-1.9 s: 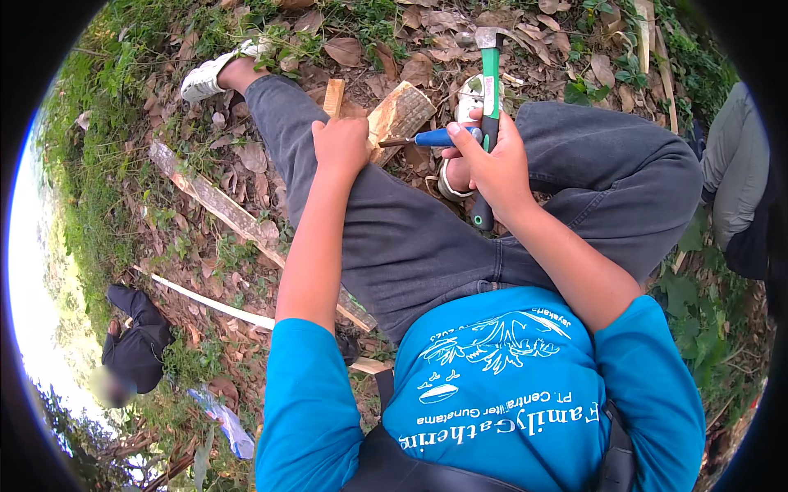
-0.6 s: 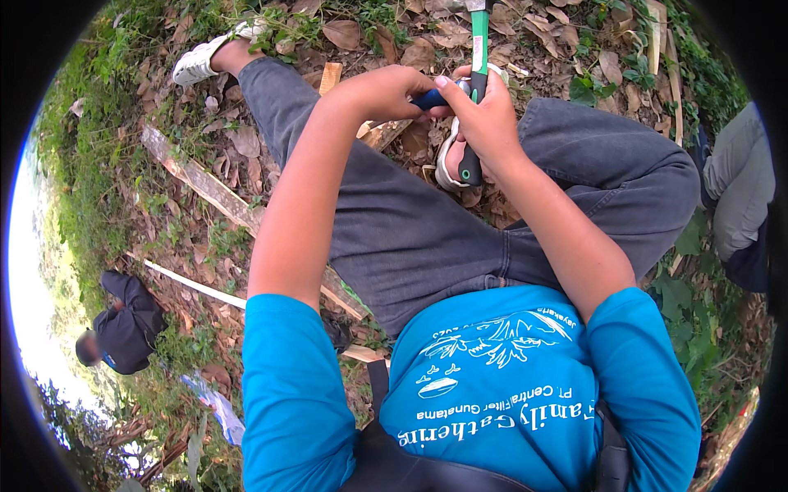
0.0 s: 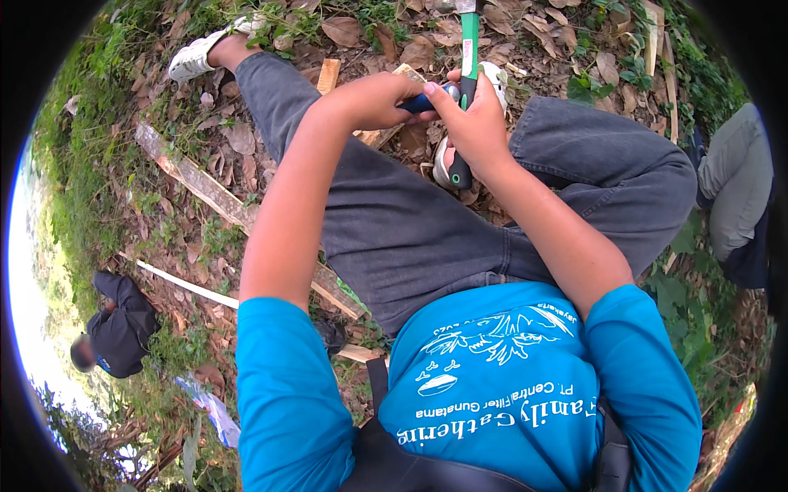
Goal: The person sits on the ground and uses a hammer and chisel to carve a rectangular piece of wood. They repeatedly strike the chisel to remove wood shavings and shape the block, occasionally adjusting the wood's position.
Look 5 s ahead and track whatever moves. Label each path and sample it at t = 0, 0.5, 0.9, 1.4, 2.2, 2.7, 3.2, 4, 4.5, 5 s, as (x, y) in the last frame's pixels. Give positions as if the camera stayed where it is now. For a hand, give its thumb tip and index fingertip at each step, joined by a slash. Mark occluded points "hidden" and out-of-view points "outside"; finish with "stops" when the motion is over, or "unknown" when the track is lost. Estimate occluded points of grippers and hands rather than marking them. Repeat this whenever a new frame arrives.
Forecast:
green-handled claw hammer: (469, 71) (471, 81) (511, 154) (550, 124) (468, 123) (461, 115) (427, 149) (448, 85) (431, 97) (453, 94)
blue-handled chisel: (412, 105) (419, 101) (415, 97) (404, 94) (363, 91) (343, 102) (337, 115) (408, 115) (406, 121) (431, 118)
left hand: (416, 120)/(418, 105) (428, 117)/(419, 102) (428, 116)/(412, 100) (418, 110)/(405, 97) (382, 104)/(367, 101) (371, 110)/(361, 105) (361, 117)/(359, 109) (404, 129)/(408, 96) (350, 139)/(345, 123) (365, 145)/(356, 124)
right hand: (431, 84)/(448, 80) (437, 83)/(451, 84) (510, 168)/(498, 153) (521, 143)/(511, 128) (472, 148)/(468, 133) (450, 149)/(445, 124) (433, 171)/(418, 148) (413, 130)/(428, 99) (408, 136)/(424, 112) (427, 128)/(440, 108)

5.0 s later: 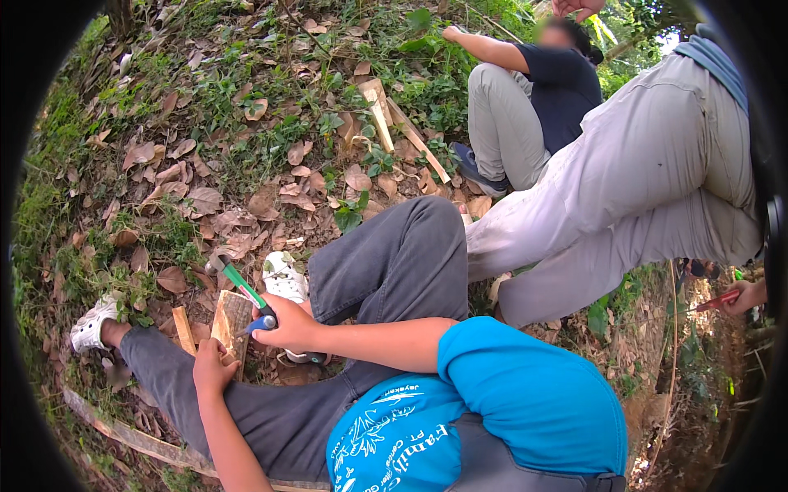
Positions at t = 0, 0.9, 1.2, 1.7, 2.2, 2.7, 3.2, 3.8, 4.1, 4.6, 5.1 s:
green-handled claw hammer: (257, 300) (281, 290) (273, 288) (269, 288) (279, 282) (270, 290) (260, 295) (239, 293) (236, 285) stops
blue-handled chisel: (255, 326) (265, 324) (257, 326) (254, 328) (260, 322) (253, 327) (248, 334) (234, 330) (231, 319) stops
short thick wood block: (230, 330) (230, 330) (230, 330) (230, 330) (228, 334) (232, 323) (229, 326) (229, 329) (226, 359) stops
left hand: (234, 364)/(219, 353) (204, 333)/(181, 323) (150, 324)/(122, 318) (143, 323)/(131, 312) (219, 361)/(207, 339) (221, 353)/(222, 346) (219, 353)/(219, 347) (220, 354)/(215, 345) (243, 327)/(236, 308) (241, 324)/(238, 310) (237, 327)/(233, 311)
right hand: (256, 335)/(257, 315) (275, 324)/(278, 309) (268, 320)/(269, 305) (266, 322)/(268, 305) (270, 317)/(272, 302) (261, 322)/(263, 306) (255, 329)/(255, 313) (236, 328)/(236, 311) (228, 320)/(232, 301) stops

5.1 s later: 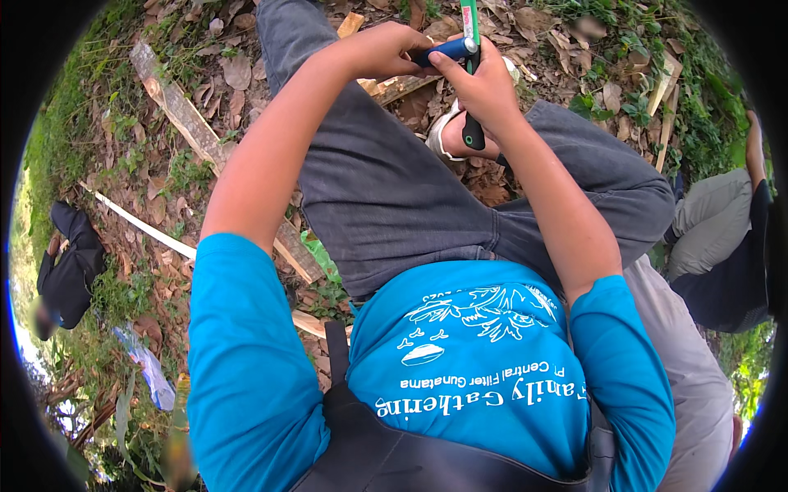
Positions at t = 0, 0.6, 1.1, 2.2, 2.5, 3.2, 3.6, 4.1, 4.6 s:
green-handled claw hammer: (472, 37) (536, 118) (540, 117) (734, 222) (732, 213) hidden hidden hidden hidden
blue-handled chisel: (424, 58) (422, 58) (402, 69) (677, 153) (652, 170) hidden (639, 0) (661, 12) (686, 38)
short thick wood block: (394, 85) (394, 85) (394, 85) (408, 76) (405, 97) (383, 86) (380, 82) (377, 84) (443, 25)
small wooden wedge: (368, 85) hidden hidden hidden hidden hidden hidden hidden (380, 29)
left hand: (425, 72)/(433, 57) (422, 74)/(437, 51) (401, 82)/(415, 64) (381, 93)/(373, 77) (388, 79)/(367, 67) (406, 77)/(383, 61) (363, 75)/(341, 77) (335, 105)/(318, 111) (421, 31)/(378, 24)
right hand: (432, 58)/(448, 49) (530, 131)/(511, 127) (536, 126)/(516, 113) (727, 205)/(722, 183) (722, 210)/(714, 179) unknown

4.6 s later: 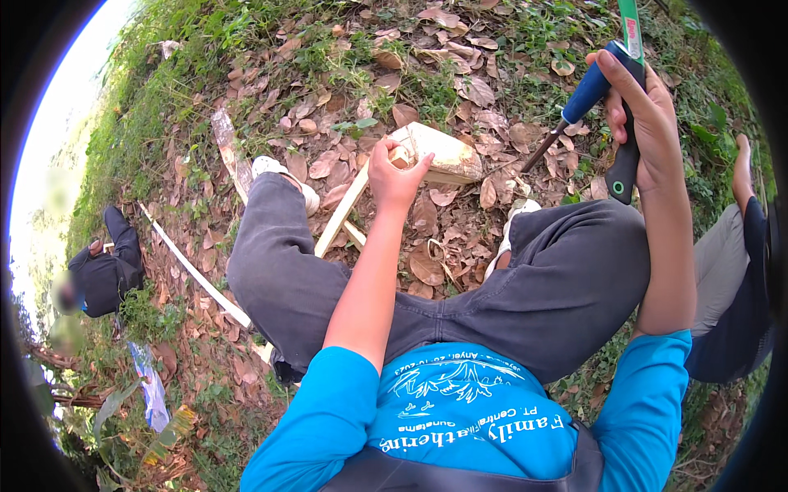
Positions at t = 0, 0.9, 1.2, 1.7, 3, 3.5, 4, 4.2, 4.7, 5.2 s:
green-handled claw hammer: (635, 55) (648, 79) (631, 77) (559, 40) (587, 56) (588, 54) (589, 51) (581, 40) (615, 37) (635, 63)
blue-handled chisel: (575, 108) (587, 117) (593, 127) (500, 100) (535, 115) (538, 114) (536, 116) (534, 113) (556, 76) hidden
short thick wood block: (433, 154) (418, 198) (425, 181) (379, 185) (381, 197) (380, 198) (381, 197) (378, 196) (377, 194) (378, 186)
small wooden wedge: (399, 155) (425, 165) (432, 169) hidden (363, 199) (362, 200) (365, 196) (362, 194) (361, 196) (366, 188)
left hand: (427, 157)/(397, 152) (454, 200)/(438, 173) (444, 187)/(428, 165) (390, 202)/(359, 191) (375, 208)/(361, 189) (374, 206)/(357, 190) (378, 205)/(364, 187) (378, 206)/(363, 187) (388, 195)/(375, 178) (392, 191)/(370, 176)
right hand: (603, 56)/(597, 66) (623, 74)/(613, 77) (616, 81)/(605, 84) (508, 29)/(525, 39) (547, 59)/(561, 71) (553, 58)/(558, 70) (552, 57)/(556, 69) (550, 52)/(546, 58) (590, 26)/(577, 23) (607, 142)/(604, 139)

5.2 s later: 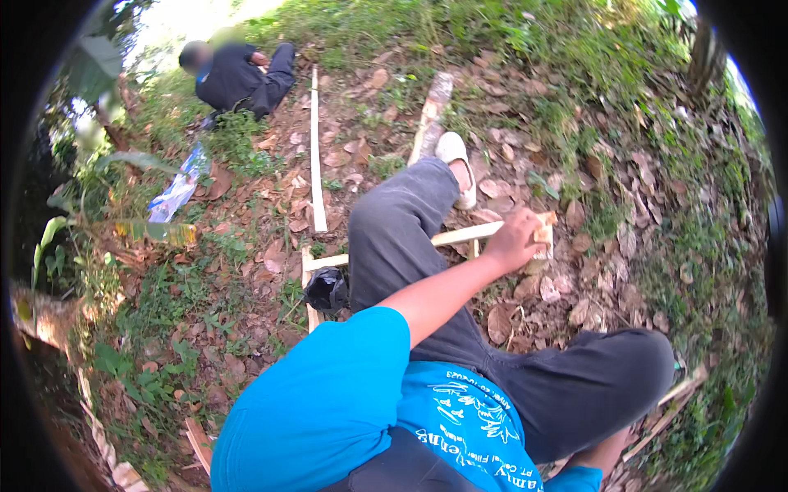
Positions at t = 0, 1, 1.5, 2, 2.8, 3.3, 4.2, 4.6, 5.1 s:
green-handled claw hammer: (734, 291) (728, 343) (575, 283) (590, 272) (599, 270) (648, 253) (631, 281) (603, 292) (609, 297)
short thick wood block: (537, 240) (553, 248) (542, 242) (541, 240) (541, 242) (549, 245) (556, 248) (559, 246) (559, 241)
small wooden wedge: (542, 234) (554, 240) (539, 224) (531, 221) (539, 229) stops
left hand: (543, 251)/(538, 229) (555, 260)/(551, 234) (540, 251)/(533, 230) (543, 250)/(535, 229) (544, 266)/(537, 217) (551, 267)/(547, 224) (556, 270)/(554, 227) stops
right hand: (674, 342)/(674, 340) (721, 335)/(725, 315) (570, 291)/(577, 269) (576, 280)/(584, 255) (593, 277)/(598, 257) (632, 269)/(638, 240) (622, 282)/(627, 264) (601, 285)/(603, 274) (609, 287)/(601, 293)

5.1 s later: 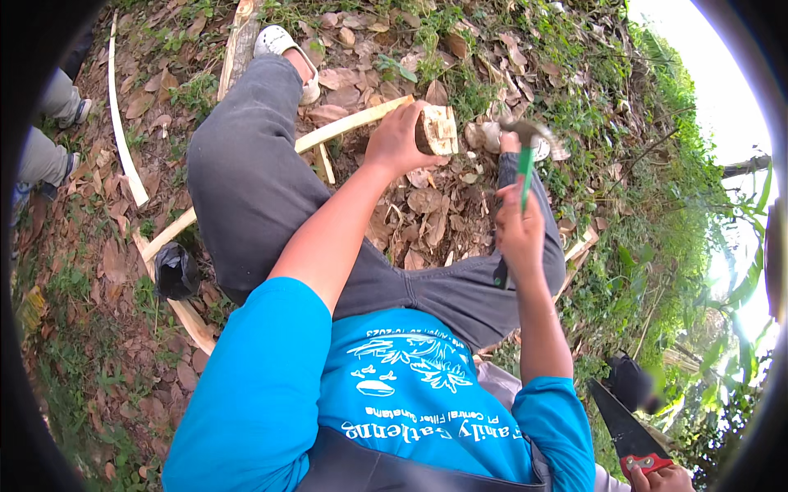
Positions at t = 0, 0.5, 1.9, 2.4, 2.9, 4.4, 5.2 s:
green-handled claw hammer: (522, 199) (550, 171) (611, 175) (662, 213) (658, 198) (600, 188) (515, 144)
short thick wood block: (433, 130) (431, 136) (428, 134) (427, 132) (429, 132) (414, 127) (417, 127)
left hand: (438, 159)/(424, 110) (436, 159)/(428, 112) (431, 160)/(424, 110) (430, 157)/(422, 108) (432, 156)/(424, 107) (422, 149)/(414, 101) (421, 150)/(413, 102)
right hand: (522, 190)/(508, 194) (543, 169)/(530, 180) (606, 179)/(577, 185) (667, 203)/(635, 205) (649, 180)/(617, 185) (580, 175)/(553, 172) (517, 149)/(497, 166)

